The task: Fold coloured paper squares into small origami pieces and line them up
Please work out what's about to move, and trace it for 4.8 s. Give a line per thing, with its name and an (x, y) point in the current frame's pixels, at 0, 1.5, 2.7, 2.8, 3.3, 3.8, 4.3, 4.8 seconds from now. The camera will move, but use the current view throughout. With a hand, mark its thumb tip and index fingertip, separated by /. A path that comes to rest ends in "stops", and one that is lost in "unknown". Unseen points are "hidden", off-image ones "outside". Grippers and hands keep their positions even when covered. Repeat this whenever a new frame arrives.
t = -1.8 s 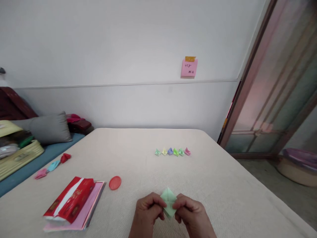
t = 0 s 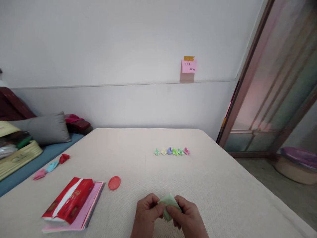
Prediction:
light green folded origami paper: (169, 204) (165, 197) (166, 206) (164, 203) (168, 206) (168, 210) (166, 209) (169, 216)
left hand: (165, 201)/(161, 210) (165, 203)/(160, 203) (164, 207)/(163, 204) (164, 204)/(162, 199) (167, 208)/(165, 196) (165, 206)/(170, 212) (164, 199)/(166, 212) (163, 207)/(167, 215)
right hand: (168, 205)/(171, 214) (165, 202)/(166, 209) (172, 207)/(169, 210) (173, 209)/(167, 211) (167, 205)/(170, 210) (168, 204)/(167, 209) (167, 203)/(170, 213) (168, 208)/(170, 216)

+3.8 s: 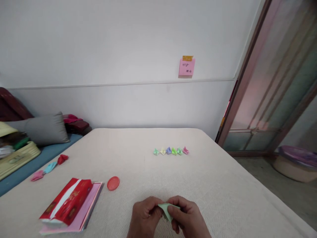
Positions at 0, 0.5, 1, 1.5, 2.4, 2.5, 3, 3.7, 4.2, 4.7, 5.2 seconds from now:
light green folded origami paper: (166, 210) (165, 209) (167, 215) (167, 210) (166, 210) (166, 210) (164, 212) (165, 201) (164, 201) (168, 206) (166, 212)
left hand: (163, 206)/(169, 212) (162, 199)/(165, 212) (161, 207)/(166, 215) (163, 200)/(165, 211) (162, 204)/(161, 214) (162, 204)/(161, 213) (160, 200)/(159, 214) (168, 203)/(163, 215) (164, 200)/(159, 214) (164, 197)/(163, 213) (164, 203)/(164, 208)
right hand: (166, 204)/(166, 208) (166, 203)/(168, 213) (167, 208)/(168, 215) (169, 204)/(171, 213) (169, 204)/(168, 214) (169, 203)/(168, 213) (167, 205)/(166, 214) (169, 201)/(170, 205) (168, 205)/(168, 212) (169, 202)/(170, 213) (170, 202)/(173, 212)

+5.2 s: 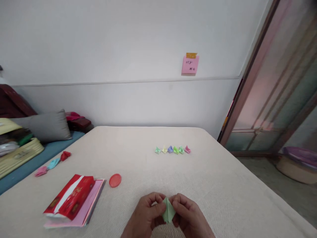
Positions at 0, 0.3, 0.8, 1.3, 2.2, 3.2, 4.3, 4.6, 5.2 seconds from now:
light green folded origami paper: (168, 210) (167, 209) (165, 208) (168, 207) (166, 208) (169, 206) (167, 201) (168, 201) (169, 207)
left hand: (167, 202)/(166, 206) (169, 207)/(163, 208) (164, 207)/(161, 207) (168, 207)/(166, 208) (167, 209)/(162, 208) (165, 209)/(169, 210) (166, 206)/(166, 206) stops
right hand: (172, 201)/(175, 210) (167, 207)/(171, 208) (167, 208)/(169, 210) (169, 197)/(174, 209) (166, 203)/(171, 214) (175, 210)/(173, 211) (168, 205)/(167, 202) (168, 205)/(168, 204) (170, 208)/(168, 205)

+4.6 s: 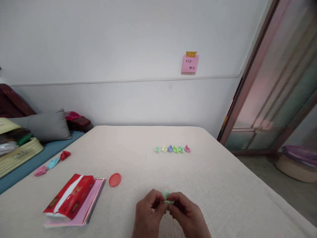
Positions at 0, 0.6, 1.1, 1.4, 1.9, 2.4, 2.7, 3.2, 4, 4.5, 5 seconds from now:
light green folded origami paper: (168, 200) (169, 206) (172, 209) (170, 206) (171, 207) (169, 205) (169, 203) (167, 205) (173, 206) (171, 203) (169, 202)
left hand: (166, 203)/(166, 207) (167, 203)/(170, 202) (169, 206)/(172, 207) (165, 207)/(170, 210) (169, 205)/(170, 206) (168, 202)/(168, 204) (168, 204)/(168, 203) (166, 206)/(165, 198) (170, 210)/(176, 209) (170, 208)/(172, 209) (167, 201)/(167, 210)
right hand: (168, 204)/(168, 203) (170, 207)/(168, 204) (175, 206)/(175, 206) (175, 209)/(173, 209) (173, 205)/(171, 205) (170, 203)/(169, 202) (169, 203)/(172, 205) (168, 208)/(173, 208) (176, 207)/(176, 210) (175, 208)/(174, 211) (170, 202)/(176, 211)

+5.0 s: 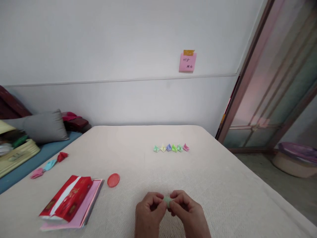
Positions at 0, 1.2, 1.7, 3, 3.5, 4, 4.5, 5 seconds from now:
light green folded origami paper: (167, 201) (168, 204) (171, 210) (167, 204) (169, 202) (168, 201) (168, 202) (170, 202)
left hand: (166, 200)/(166, 209) (167, 207)/(167, 212) (168, 206)/(166, 218) (163, 206)/(165, 200) (164, 195)/(167, 201) (165, 195)/(167, 200) (164, 193)/(163, 193) (168, 200)/(172, 206)
right hand: (169, 201)/(175, 210) (169, 207)/(167, 209) (169, 210)/(172, 219) (171, 196)/(176, 211) (173, 194)/(174, 200) (172, 200)/(170, 199) (173, 201)/(171, 206) (173, 200)/(172, 202)

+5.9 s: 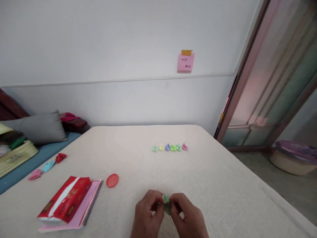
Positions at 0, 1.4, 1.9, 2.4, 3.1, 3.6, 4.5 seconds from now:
left hand: (163, 202)/(166, 206) (161, 202)/(161, 206) (160, 203)/(159, 205) (160, 200)/(159, 197) (159, 200)/(161, 201) (163, 204)/(165, 209) (155, 195)/(152, 196)
right hand: (172, 202)/(171, 208) (172, 200)/(171, 199) (174, 202)/(175, 206) (172, 201)/(174, 207) (172, 202)/(173, 208) (172, 202)/(173, 208) (175, 200)/(177, 205)

